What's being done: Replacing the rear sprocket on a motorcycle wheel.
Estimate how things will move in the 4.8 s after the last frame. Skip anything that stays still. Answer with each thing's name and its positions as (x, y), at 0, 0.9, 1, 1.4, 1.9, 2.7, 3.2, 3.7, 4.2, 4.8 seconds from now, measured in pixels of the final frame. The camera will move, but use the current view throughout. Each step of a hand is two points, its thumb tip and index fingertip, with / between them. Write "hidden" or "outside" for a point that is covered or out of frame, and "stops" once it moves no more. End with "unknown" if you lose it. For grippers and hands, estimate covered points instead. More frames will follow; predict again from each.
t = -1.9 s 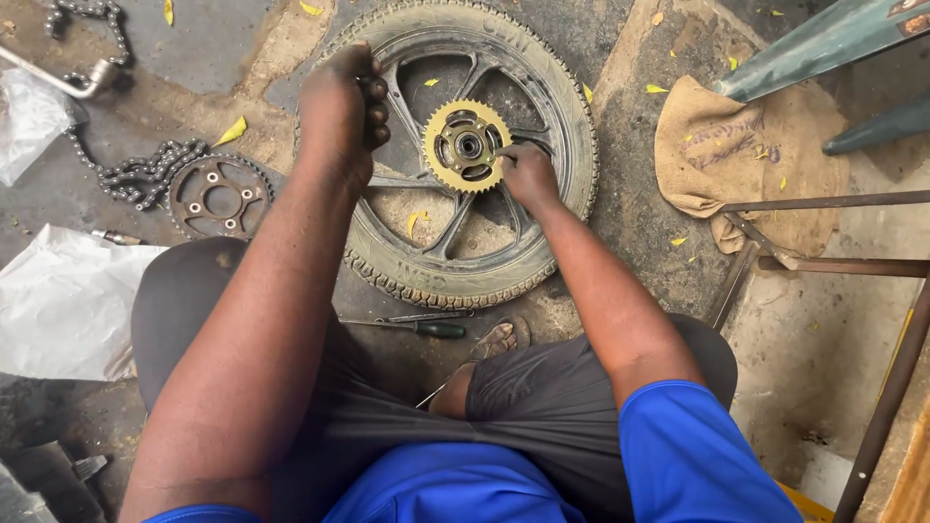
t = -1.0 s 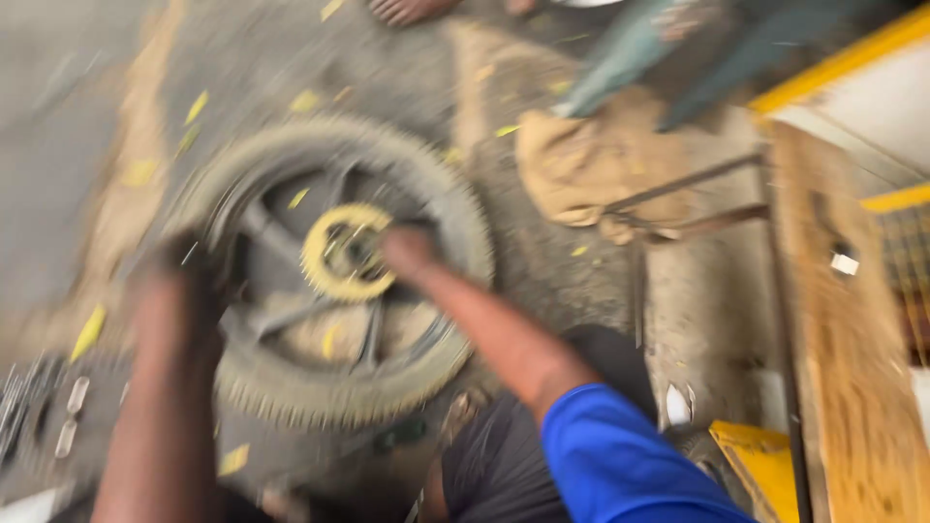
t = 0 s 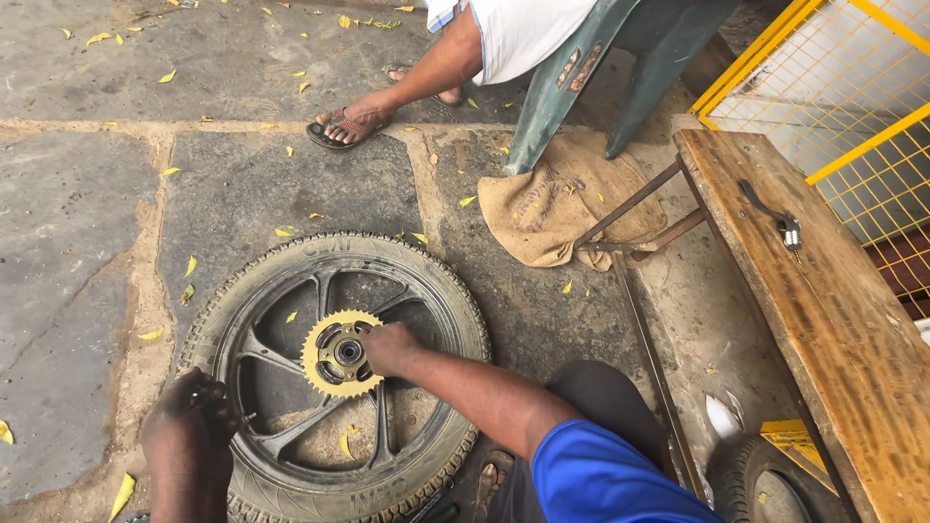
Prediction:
left hand: (196, 374)/(206, 383) (234, 377)/(245, 365) (246, 373)/(259, 363) (255, 373)/(268, 361) (264, 373)/(262, 356) (272, 375)/(265, 358) stops
right hand: (378, 353)/(376, 338) (316, 360)/(319, 343) (278, 366)/(273, 348) (264, 394)/(250, 374) (346, 382)/(344, 377) (357, 377)/(348, 375) (345, 376)/(344, 380) (354, 374)/(350, 378) (354, 379)/(353, 370) (358, 376)/(358, 368)

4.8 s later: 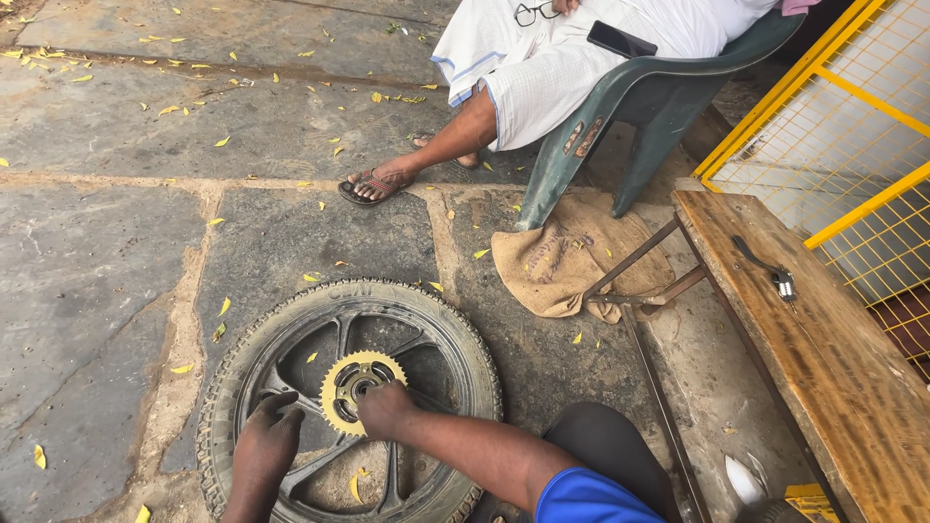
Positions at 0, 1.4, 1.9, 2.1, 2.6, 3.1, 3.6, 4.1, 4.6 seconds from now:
left hand: (297, 411)/(289, 395) (274, 411)/(263, 394) (275, 399)/(283, 393) (283, 400)/(286, 391) (278, 405)/(281, 399) (284, 396)/(286, 396) (263, 416)/(264, 406) stops
right hand: (374, 417)/(374, 408) (293, 388)/(296, 379) (282, 420)/(270, 398) (288, 419)/(282, 398) (368, 353)/(369, 347) (391, 359)/(390, 354) (373, 366)/(364, 359) (373, 373)/(375, 364) (364, 367)/(369, 372)

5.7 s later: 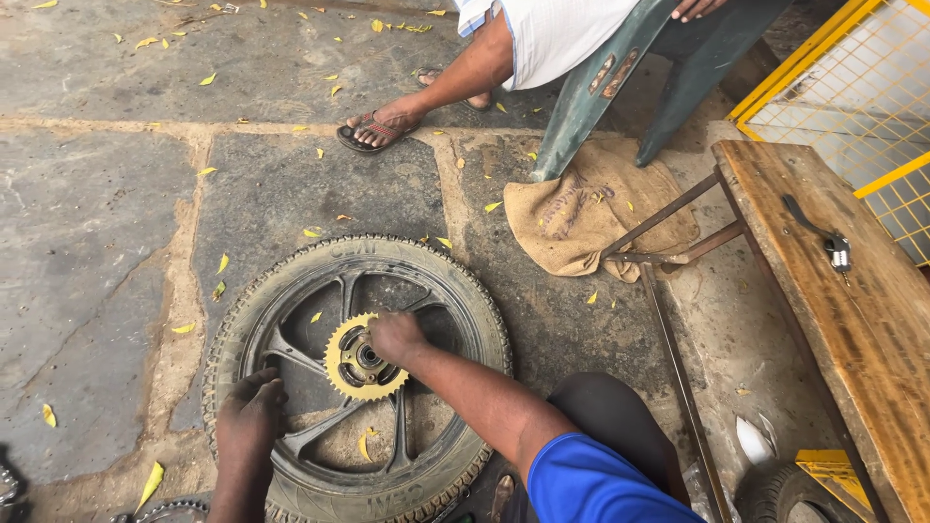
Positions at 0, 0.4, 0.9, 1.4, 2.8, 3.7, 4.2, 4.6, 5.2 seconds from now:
left hand: (276, 384)/(276, 372) (273, 387)/(274, 373) (275, 387)/(278, 363) (304, 363)/(257, 348) (304, 355)/(268, 341) stops
right hand: (371, 338)/(384, 336) (380, 340)/(372, 331) (347, 334)/(355, 323) (348, 328)/(336, 323) (362, 340)/(358, 327) stops

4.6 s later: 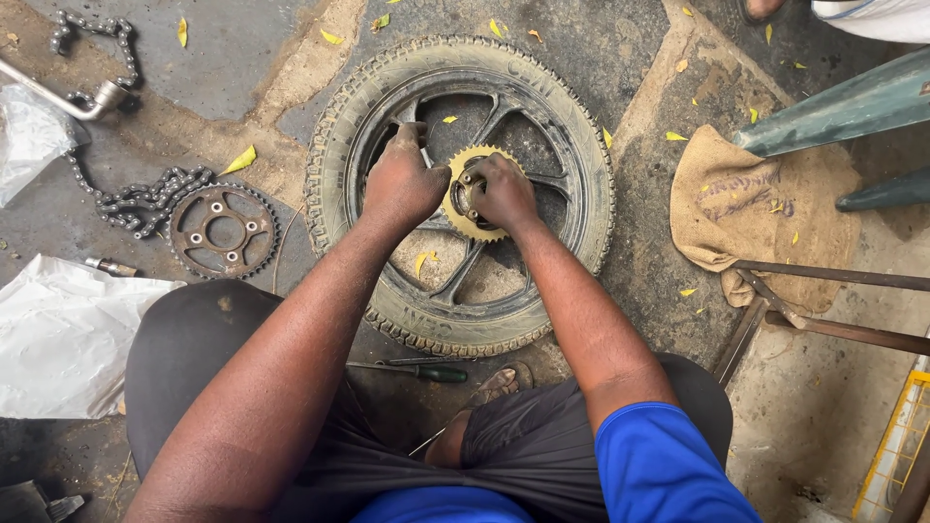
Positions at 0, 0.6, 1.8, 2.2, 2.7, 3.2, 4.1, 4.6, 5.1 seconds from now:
large white plastic bag: (73, 338) (73, 338) (73, 338) (73, 338) (73, 338) (73, 338) outside outside hidden
left hand: (442, 171)/(419, 129) (443, 172)/(419, 129) (445, 171)/(423, 128) (458, 166)/(436, 146) (500, 146)/(482, 119) (334, 94)/(327, 88) outside (95, 403)/(42, 421) unknown
right hand: (475, 191)/(474, 179) (470, 187)/(472, 176) (504, 176)/(504, 170) (511, 189)/(523, 183) (556, 256)/(563, 223) (724, 389)/(689, 366) (692, 384)/(704, 366) (681, 390)/(692, 369) (538, 424)/(542, 385)

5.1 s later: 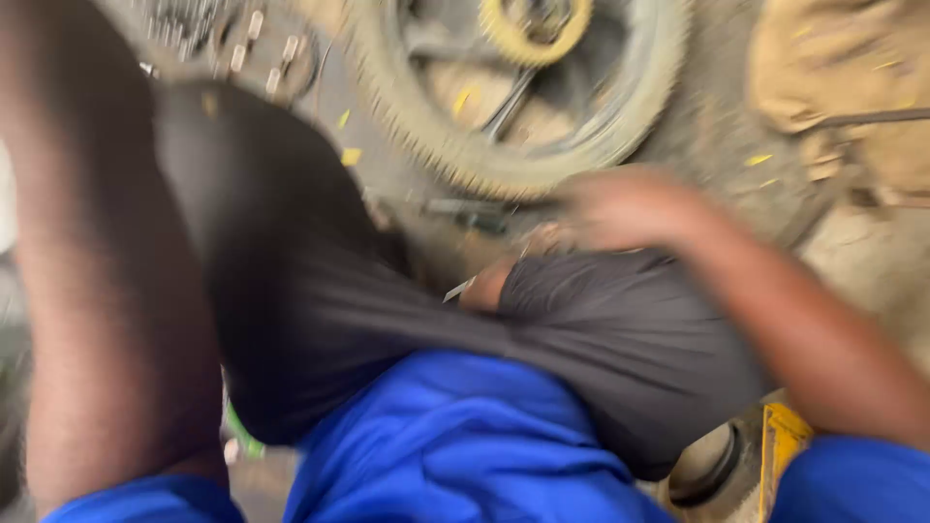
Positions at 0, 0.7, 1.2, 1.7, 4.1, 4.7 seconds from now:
steel ring spanner: hidden hidden hidden hidden (330, 95) (464, 135)
right hand: (550, 249)/(557, 214) (478, 44)/(493, 47) (445, 93)/(458, 91) (404, 137)/(414, 130) (337, 112)/(331, 88) (471, 148)/(472, 145)

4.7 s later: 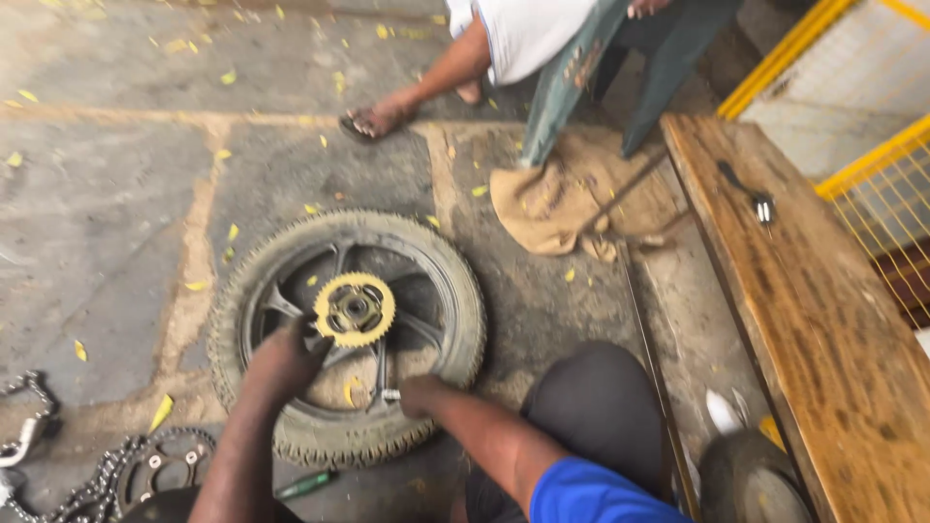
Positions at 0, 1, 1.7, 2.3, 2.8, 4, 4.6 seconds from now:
steel ring spanner: (392, 395) (386, 417) (434, 328) (442, 363) (396, 295) (309, 345) (331, 209)
left hand: (331, 337)/(311, 311) (336, 335)/(317, 308) (351, 334)/(330, 318) (350, 328)/(331, 309) (321, 315)/(307, 299) (242, 305)/(228, 298) (245, 277)/(239, 266)
right hand: (409, 399)/(411, 395) (402, 427)/(392, 413) (431, 326)/(448, 323) (424, 341)/(424, 350) (382, 292)/(364, 312) (296, 383)/(315, 369) (348, 256)/(356, 241)

